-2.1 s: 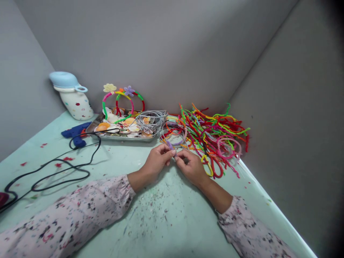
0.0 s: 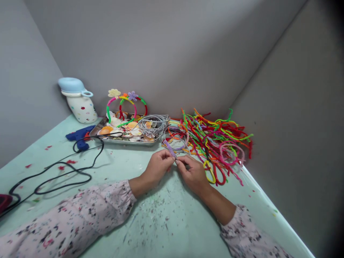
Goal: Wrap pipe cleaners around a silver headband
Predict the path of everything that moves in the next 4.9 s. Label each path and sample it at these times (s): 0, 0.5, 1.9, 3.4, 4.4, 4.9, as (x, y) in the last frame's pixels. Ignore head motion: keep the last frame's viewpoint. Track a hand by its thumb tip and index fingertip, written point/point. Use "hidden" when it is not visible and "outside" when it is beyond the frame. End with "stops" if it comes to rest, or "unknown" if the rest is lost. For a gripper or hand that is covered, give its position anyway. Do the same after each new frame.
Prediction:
left hand: (174, 159)/(173, 162) (175, 160)/(173, 163) (176, 158)/(174, 160) (170, 148)/(170, 154) (173, 150)/(171, 156) (168, 146)/(168, 152)
right hand: (178, 161)/(174, 162) (178, 162)/(174, 163) (178, 161)/(174, 162) (179, 164)/(177, 168) (179, 164)/(178, 169) (178, 163)/(175, 164)

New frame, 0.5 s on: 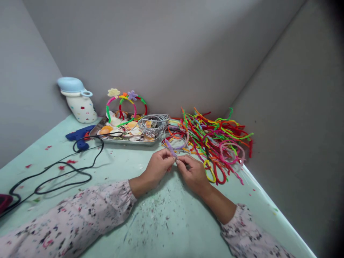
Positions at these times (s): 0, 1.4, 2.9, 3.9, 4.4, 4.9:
left hand: (175, 159)/(173, 162) (176, 158)/(175, 160) (170, 147)/(170, 153) (173, 149)/(172, 155) (169, 146)/(168, 151) (180, 159)/(177, 160)
right hand: (178, 161)/(174, 162) (178, 161)/(174, 161) (179, 163)/(178, 167) (179, 163)/(178, 169) (178, 162)/(175, 164) (181, 161)/(178, 163)

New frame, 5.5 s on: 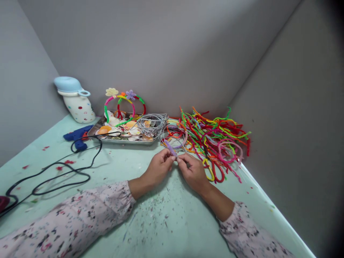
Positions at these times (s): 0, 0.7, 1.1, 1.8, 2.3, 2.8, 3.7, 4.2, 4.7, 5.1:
silver headband with purple wrapping: (175, 148) (176, 149) (176, 149) (175, 148) (174, 145) (176, 147) (176, 162) (176, 165) stops
left hand: (176, 157)/(176, 160) (176, 157)/(175, 160) (175, 158)/(175, 161) (176, 155)/(174, 160) (176, 154)/(174, 159) (164, 146)/(162, 145) (177, 159)/(178, 162) (177, 159)/(177, 163) (161, 144)/(165, 149) (157, 140)/(160, 145)
right hand: (179, 160)/(175, 163) (178, 160)/(174, 162) (178, 160)/(174, 163) (178, 160)/(173, 162) (179, 159)/(174, 162) (181, 159)/(178, 160) (177, 171)/(178, 175) (197, 147)/(194, 149) (200, 144)/(199, 145) (202, 145)/(201, 147)

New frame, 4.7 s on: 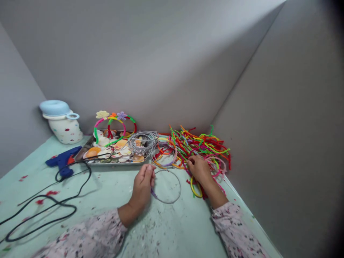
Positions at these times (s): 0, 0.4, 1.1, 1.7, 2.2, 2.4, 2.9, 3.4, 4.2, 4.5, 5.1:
hot pink pipe cleaner: (212, 171) (212, 171) (212, 171) (212, 171) (212, 171) (212, 171) (212, 171) (212, 171) (207, 164) stops
right hand: (189, 160)/(188, 161) (191, 161)/(190, 163) (192, 157)/(189, 158) (192, 151)/(189, 145) (186, 149)/(182, 148) (183, 152)/(182, 150) (184, 151)/(183, 149) (187, 150)/(186, 151) (205, 152)/(203, 151) (211, 159)/(208, 159) (206, 158)/(208, 162)

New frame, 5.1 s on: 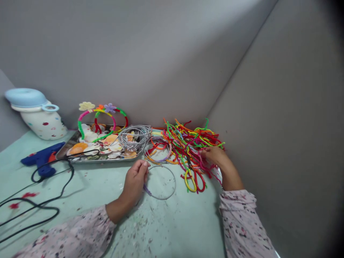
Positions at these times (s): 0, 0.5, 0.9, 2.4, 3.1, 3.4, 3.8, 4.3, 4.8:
light pink pipe cleaner: (209, 160) (210, 157) (214, 152) (161, 161) (162, 160) (160, 159) (160, 162) (175, 170) (172, 172)
hot pink pipe cleaner: (202, 158) (204, 152) (210, 147) (170, 162) (205, 113) hidden hidden hidden hidden
left hand: (148, 162)/(149, 168) (148, 162)/(149, 168) (149, 162)/(150, 168) (148, 163)/(152, 168) (148, 164)/(153, 168) (147, 163)/(152, 168) (149, 165)/(153, 169) (165, 181)/(166, 189) (168, 183)/(165, 191)
right hand: (201, 152)/(202, 157) (205, 147)/(204, 151) (212, 141)/(210, 138) (174, 161)/(174, 164) (198, 129)/(198, 132) (185, 125)/(185, 119) (171, 165)/(170, 170) (193, 158)/(193, 156) (184, 161)/(184, 160)

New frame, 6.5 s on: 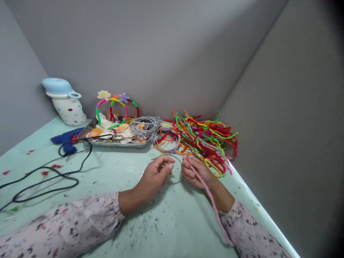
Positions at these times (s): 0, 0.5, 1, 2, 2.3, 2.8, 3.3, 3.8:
light pink pipe cleaner: (211, 197) (203, 201) (199, 203) (203, 204) (213, 200) (204, 204) (196, 204) (194, 209)
left hand: (173, 165)/(174, 163) (173, 165)/(173, 169) (169, 162)/(167, 171) (173, 164)/(172, 163) (171, 162)/(170, 161) (172, 162)/(171, 169) (171, 158)/(166, 167) (171, 160)/(168, 170)
right hand: (187, 155)/(188, 168) (176, 165)/(178, 176) (173, 169)/(176, 180) (176, 166)/(179, 176) (182, 161)/(187, 170) (176, 169)/(179, 179) (175, 170)/(177, 179) (173, 176)/(176, 183)

